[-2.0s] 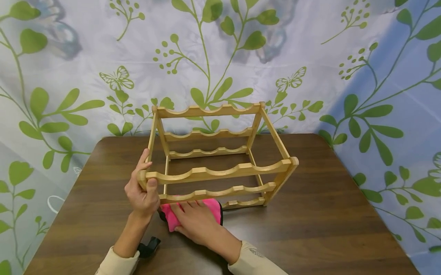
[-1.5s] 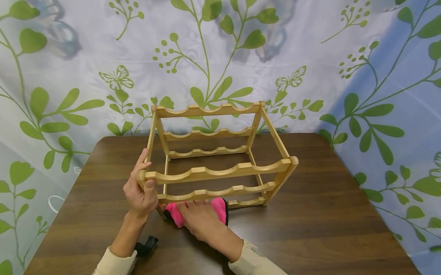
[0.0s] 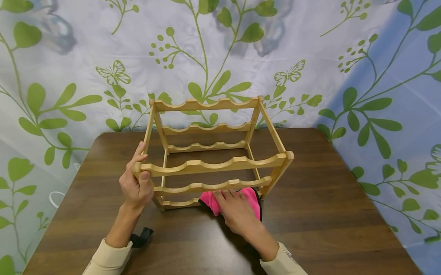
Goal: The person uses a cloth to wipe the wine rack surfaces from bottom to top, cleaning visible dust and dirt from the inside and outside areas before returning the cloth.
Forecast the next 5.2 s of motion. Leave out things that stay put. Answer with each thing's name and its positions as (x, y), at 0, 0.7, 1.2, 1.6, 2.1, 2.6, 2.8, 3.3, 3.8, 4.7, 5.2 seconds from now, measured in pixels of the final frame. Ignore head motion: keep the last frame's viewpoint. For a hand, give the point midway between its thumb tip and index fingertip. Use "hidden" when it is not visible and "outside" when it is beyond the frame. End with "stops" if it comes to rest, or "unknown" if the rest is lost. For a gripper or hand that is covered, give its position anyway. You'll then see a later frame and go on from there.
wooden wine rack: (210, 148) (209, 146) (208, 145) (208, 146) (208, 146) (209, 146) (207, 145) (207, 145) (207, 146) (199, 143) (198, 143)
pink cloth with black trim: (231, 202) (237, 200) (245, 200) (236, 200) (216, 206) (329, 171) (310, 161) (289, 159) (283, 169) (253, 206) (250, 205)
left hand: (148, 164) (146, 159) (144, 157) (144, 158) (146, 158) (143, 156) (160, 161) (240, 162) (242, 160) (229, 158) (229, 158)
right hand: (221, 202) (230, 199) (240, 199) (226, 201) (222, 208) (339, 171) (322, 156) (291, 154) (285, 165) (257, 200) (257, 197)

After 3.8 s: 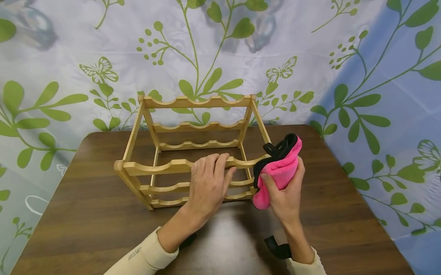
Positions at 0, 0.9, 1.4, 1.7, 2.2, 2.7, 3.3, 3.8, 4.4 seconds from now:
wooden wine rack: (198, 147) (190, 145) (189, 145) (188, 145) (186, 146) (181, 149) (182, 148) (184, 148) (188, 150)
pink cloth with black trim: (277, 169) (247, 206) (244, 205) (247, 203) (276, 177) (260, 162) (247, 164) (247, 154) (254, 149)
left hand: (235, 161) (221, 160) (221, 159) (221, 160) (213, 162) (207, 166) (195, 166) (188, 166) (179, 167)
right hand: (279, 164) (251, 200) (251, 196) (253, 192) (285, 172) (273, 174) (259, 167) (257, 153) (264, 147)

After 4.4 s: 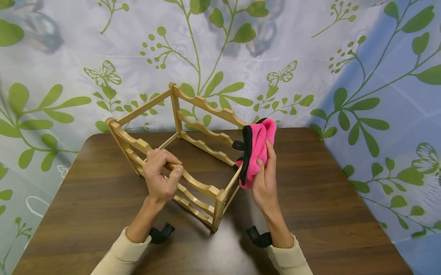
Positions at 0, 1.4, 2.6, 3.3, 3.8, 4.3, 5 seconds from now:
wooden wine rack: (190, 151) (197, 152) (197, 150) (206, 152) (212, 152) (220, 156) (216, 154)
pink cloth with black trim: (255, 150) (225, 192) (229, 211) (243, 197) (240, 203) (240, 207) (197, 211)
left hand: (181, 168) (174, 158) (206, 189) (193, 189) (181, 186) (183, 187) (176, 186)
right hand: (265, 149) (231, 200) (213, 223) (236, 201) (231, 209) (232, 217) (188, 225)

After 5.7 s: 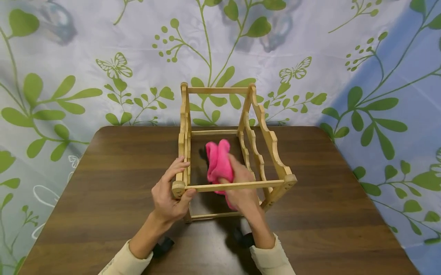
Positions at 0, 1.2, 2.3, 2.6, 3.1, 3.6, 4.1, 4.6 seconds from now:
pink cloth with black trim: (220, 165) (235, 100) (203, 101) (225, 101) (235, 107) (231, 126) (229, 128) (217, 130)
right hand: (220, 167) (241, 96) (207, 97) (231, 97) (241, 107) (235, 126) (239, 126) (222, 129)

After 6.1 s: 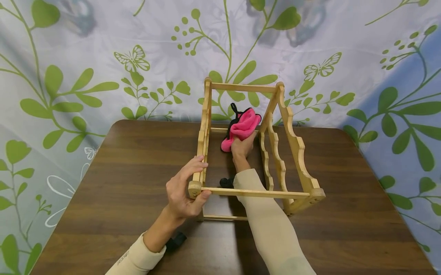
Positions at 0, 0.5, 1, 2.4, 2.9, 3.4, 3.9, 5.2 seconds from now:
pink cloth with black trim: (242, 127) (234, 121) (214, 100) (213, 163) (213, 162) (223, 127) (229, 128) (213, 137)
right hand: (244, 131) (238, 121) (217, 90) (213, 166) (215, 160) (231, 121) (236, 120) (212, 124)

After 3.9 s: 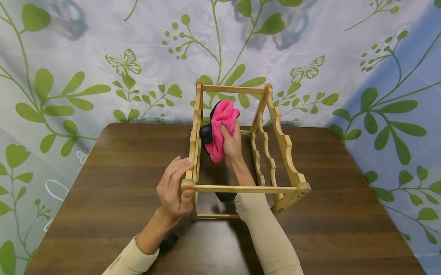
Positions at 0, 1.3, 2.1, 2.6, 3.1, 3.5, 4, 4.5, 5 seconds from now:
pink cloth with black trim: (220, 128) (205, 137) (205, 170) (205, 183) (212, 154) (209, 146) (207, 147) (208, 152) (202, 165)
right hand: (227, 121) (203, 126) (203, 163) (204, 185) (214, 149) (214, 136) (208, 136) (205, 140) (198, 154)

